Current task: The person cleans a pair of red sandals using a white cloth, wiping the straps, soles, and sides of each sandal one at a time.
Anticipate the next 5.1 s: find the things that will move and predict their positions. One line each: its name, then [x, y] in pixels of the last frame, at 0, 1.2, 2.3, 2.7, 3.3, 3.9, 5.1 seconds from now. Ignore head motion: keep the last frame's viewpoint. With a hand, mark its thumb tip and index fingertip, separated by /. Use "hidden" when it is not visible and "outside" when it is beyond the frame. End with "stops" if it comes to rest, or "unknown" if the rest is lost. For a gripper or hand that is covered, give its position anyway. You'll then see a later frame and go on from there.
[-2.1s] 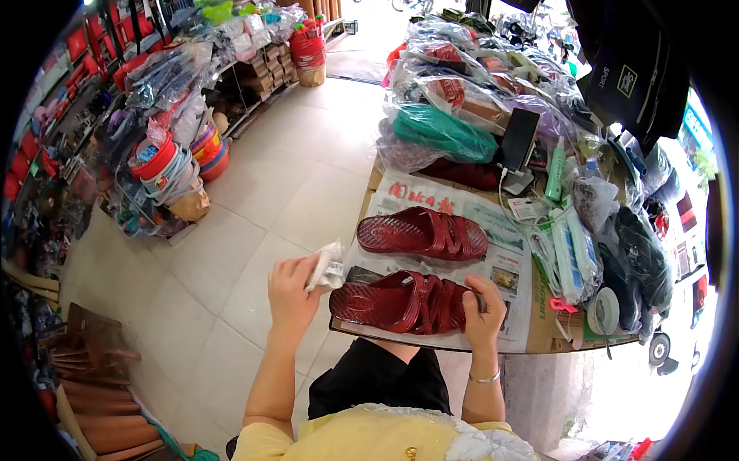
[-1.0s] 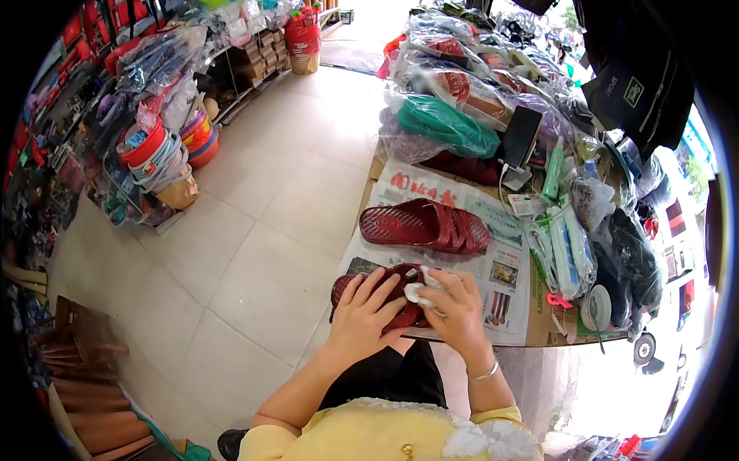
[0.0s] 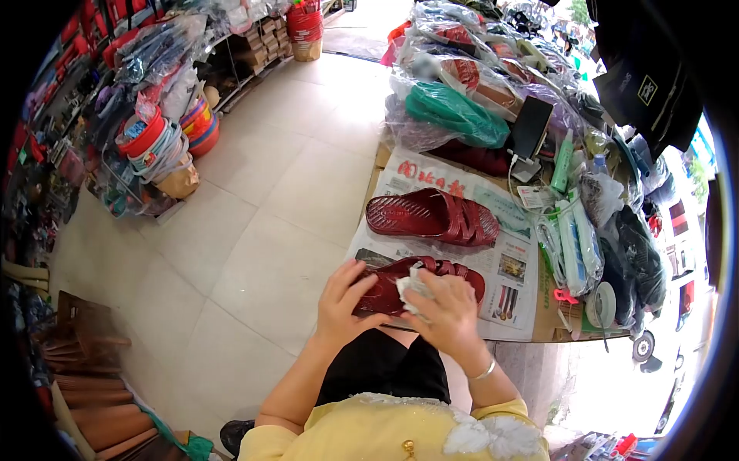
dark red plastic sandal: [398, 286] [406, 288] [424, 288] [422, 288] [422, 288] [420, 272] [404, 271]
white cloth: [413, 289] [434, 286] [481, 290] [463, 291] [475, 292] [505, 279] [458, 280]
left hand: [391, 315]/[375, 275] [390, 315]/[375, 282] [390, 315]/[376, 283] [390, 315]/[375, 282] [385, 315]/[376, 282] [387, 308]/[380, 279] [371, 300]/[362, 279]
right hand: [422, 311]/[422, 295] [429, 306]/[433, 287] [472, 309]/[483, 287] [461, 314]/[460, 292] [473, 315]/[470, 298] [489, 300]/[498, 281] [457, 306]/[446, 295]

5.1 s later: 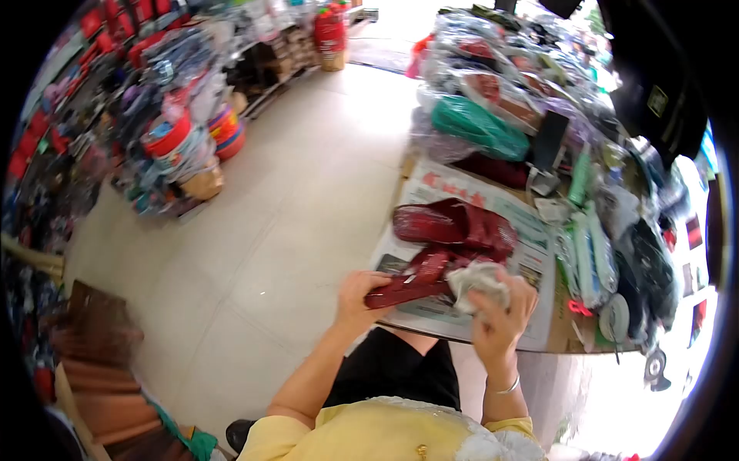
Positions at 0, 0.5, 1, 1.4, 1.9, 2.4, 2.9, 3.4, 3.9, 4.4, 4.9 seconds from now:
dark red plastic sandal: [425, 277] [433, 276] [436, 287] [426, 280] [428, 283] [429, 297] [446, 325] [448, 314] [450, 310] [454, 301] [457, 301]
white cloth: [477, 285] [509, 261] [508, 273] [493, 276] [474, 286] [461, 285] [498, 278] [513, 308] [528, 303] [534, 293] [527, 288]
left hand: [392, 304]/[385, 282] [395, 304]/[388, 285] [401, 306]/[392, 290] [391, 306]/[385, 285] [391, 301]/[387, 287] [403, 333]/[394, 292] [394, 313]/[405, 297] [392, 308]/[408, 287] [393, 309]/[406, 286] [393, 305]/[404, 279] [390, 304]/[402, 279]
right hand: [474, 311]/[465, 298] [512, 289]/[505, 263] [505, 294]/[502, 273] [502, 301]/[496, 280] [488, 308]/[482, 289] [479, 308]/[468, 290] [507, 306]/[496, 289] [514, 329]/[506, 315] [527, 326]/[519, 313] [532, 314]/[531, 297] [520, 311]/[524, 289]

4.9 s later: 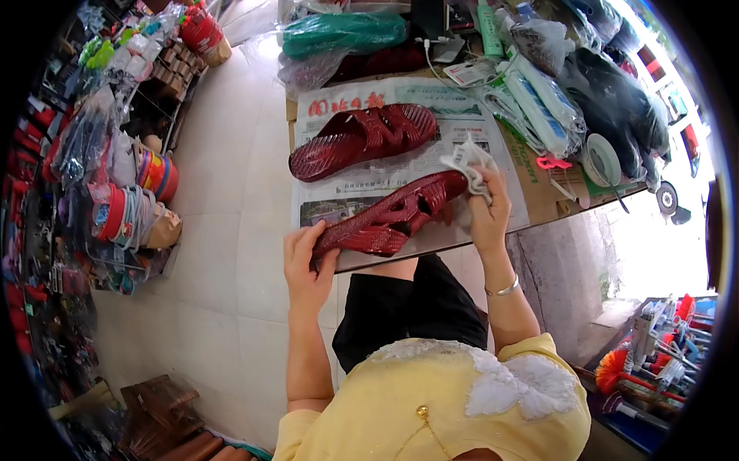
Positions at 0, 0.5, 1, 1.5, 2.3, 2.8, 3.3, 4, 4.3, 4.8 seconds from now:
dark red plastic sandal: [393, 216] [396, 210] [389, 219] [319, 203] [290, 206] [270, 248] [284, 250] [291, 284] [329, 269] [343, 278]
white cloth: [470, 166] [464, 152] [458, 137] [373, 245] [325, 234] [393, 237] [382, 249] [374, 233] [394, 197] [359, 189]
left hand: [330, 251]/[321, 223] [355, 238]/[346, 213] [358, 255]/[346, 241] [325, 240]/[325, 222] [293, 232]/[313, 216] [293, 250]/[291, 223] [300, 256]/[307, 230] [325, 277]/[321, 252] [335, 305]/[310, 281] [330, 306]/[316, 270]
right hand: [476, 194]/[467, 168] [472, 183]/[463, 155] [470, 181]/[459, 146] [385, 266]/[372, 251] [355, 264]/[330, 249] [382, 265]/[387, 246] [376, 266]/[384, 255] [352, 266]/[374, 228] [374, 236]/[396, 200] [353, 223]/[360, 200]

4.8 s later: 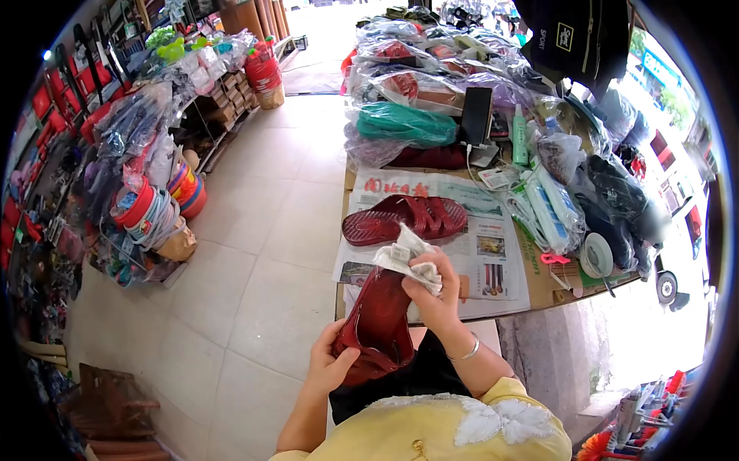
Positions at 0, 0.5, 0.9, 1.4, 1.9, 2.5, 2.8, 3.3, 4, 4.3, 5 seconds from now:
dark red plastic sandal: [378, 326] [362, 305] [371, 329] [370, 325] [371, 327] [371, 326] [378, 319] [377, 321] [377, 323] [374, 327] [372, 333]
white cloth: [410, 258] [404, 289] [388, 296] [382, 299] [376, 293] [378, 302] [389, 253] [386, 253] [386, 263] [384, 311] [382, 319]
left hand: [357, 349]/[349, 318] [339, 325]/[336, 293] [358, 337]/[349, 303] [358, 317]/[356, 294] stops
right hand: [398, 283]/[410, 266] [399, 310]/[403, 294] [397, 321]/[389, 305] [403, 307]/[391, 309] [395, 310]/[387, 307] [398, 309]/[387, 309] [404, 271]/[393, 266] [404, 278]/[392, 275] [406, 281]/[392, 276] [404, 323]/[395, 322] [406, 334]/[392, 331]

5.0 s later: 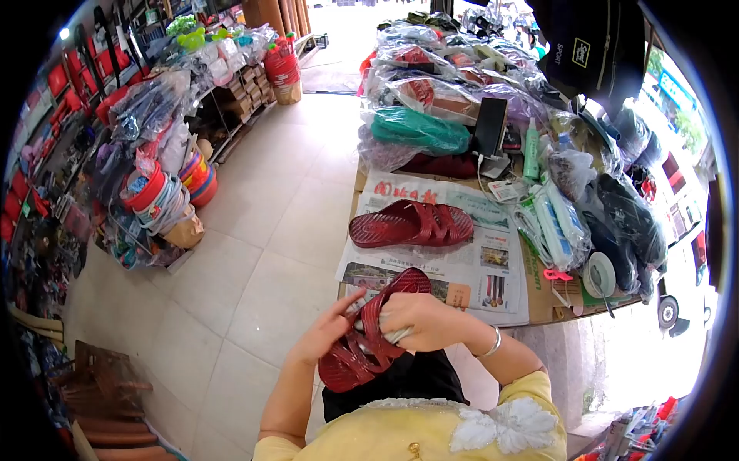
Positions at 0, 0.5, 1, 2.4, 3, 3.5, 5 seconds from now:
dark red plastic sandal: [369, 334] [368, 272] [375, 270] [381, 274] [380, 274] [384, 277] hidden
white cloth: [381, 322] [382, 313] [424, 276] [410, 270] [421, 263] [458, 268] [439, 268]
left hand: [340, 316]/[363, 291] [320, 285]/[354, 257] [330, 275]/[354, 258] [358, 291]/[326, 263] [371, 301]/[331, 267] [372, 304]/[341, 283] unknown
right hand: [403, 338]/[389, 333] [385, 322]/[378, 309] [433, 295]/[421, 285] [430, 285]/[414, 276] [436, 278]/[423, 270] [467, 287]/[453, 273] [443, 287]/[436, 277]

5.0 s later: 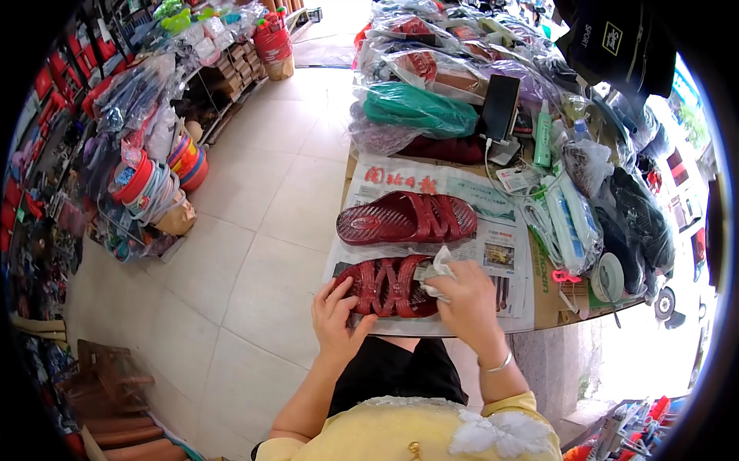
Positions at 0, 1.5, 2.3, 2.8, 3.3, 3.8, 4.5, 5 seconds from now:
dark red plastic sandal: hidden [415, 275] [392, 289] [393, 289] hidden hidden [402, 290] [406, 286]
white cloth: [440, 273] [355, 287] [400, 266] [398, 262] [392, 262] [383, 263] [315, 285] [356, 270]
right hand: [444, 294]/[437, 284] [372, 304]/[366, 296] [420, 281]/[405, 278] [417, 279]/[403, 276] [412, 275]/[399, 272] [406, 275]/[391, 272] [383, 317]/[404, 249] [393, 309]/[402, 283]

